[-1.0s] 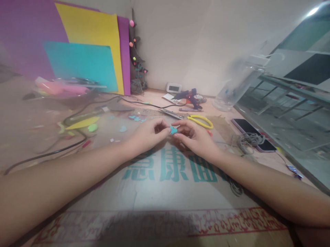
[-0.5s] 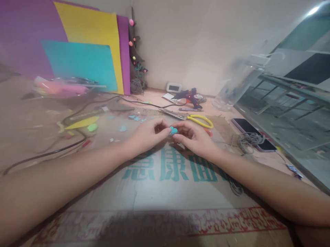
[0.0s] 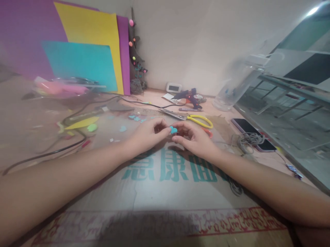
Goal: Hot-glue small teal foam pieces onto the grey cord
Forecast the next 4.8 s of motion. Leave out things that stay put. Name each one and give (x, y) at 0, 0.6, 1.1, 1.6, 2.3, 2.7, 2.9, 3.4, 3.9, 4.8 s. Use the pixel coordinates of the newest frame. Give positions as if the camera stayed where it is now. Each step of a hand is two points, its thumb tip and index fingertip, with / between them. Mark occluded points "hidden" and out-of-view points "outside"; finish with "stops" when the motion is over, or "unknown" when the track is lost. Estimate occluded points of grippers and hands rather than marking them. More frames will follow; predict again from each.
left hand: (170, 129)/(167, 133) (173, 133)/(170, 138) (172, 138)/(167, 139) (174, 139)/(167, 140) (170, 136)/(168, 138) (172, 130)/(168, 135) (170, 126)/(166, 131) (170, 126)/(166, 132) (170, 126)/(165, 132) (173, 132)/(170, 135)
right hand: (172, 138)/(171, 129) (174, 135)/(175, 136) (175, 131)/(178, 134) (174, 132)/(176, 136) (174, 133)/(176, 135) (175, 130)/(172, 128) (181, 125)/(178, 120) (176, 131)/(176, 134) (181, 126)/(180, 126) (179, 128)/(172, 129)

